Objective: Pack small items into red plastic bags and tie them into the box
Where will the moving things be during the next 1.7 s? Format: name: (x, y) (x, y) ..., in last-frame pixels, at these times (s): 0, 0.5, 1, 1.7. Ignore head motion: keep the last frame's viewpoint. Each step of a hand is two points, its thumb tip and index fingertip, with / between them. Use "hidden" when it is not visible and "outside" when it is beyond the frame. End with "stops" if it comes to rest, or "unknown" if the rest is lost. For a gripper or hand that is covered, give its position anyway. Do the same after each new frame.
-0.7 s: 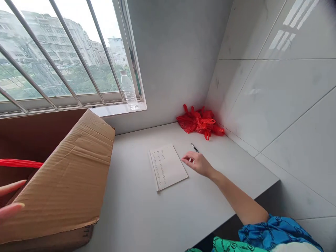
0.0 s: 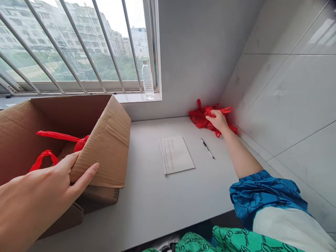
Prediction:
small filled red plastic bag: (215, 115) (173, 152) (173, 152) (170, 152)
right hand: (207, 117)/(209, 112) (183, 146)/(181, 148) (178, 158)/(182, 157) (177, 158)/(179, 161)

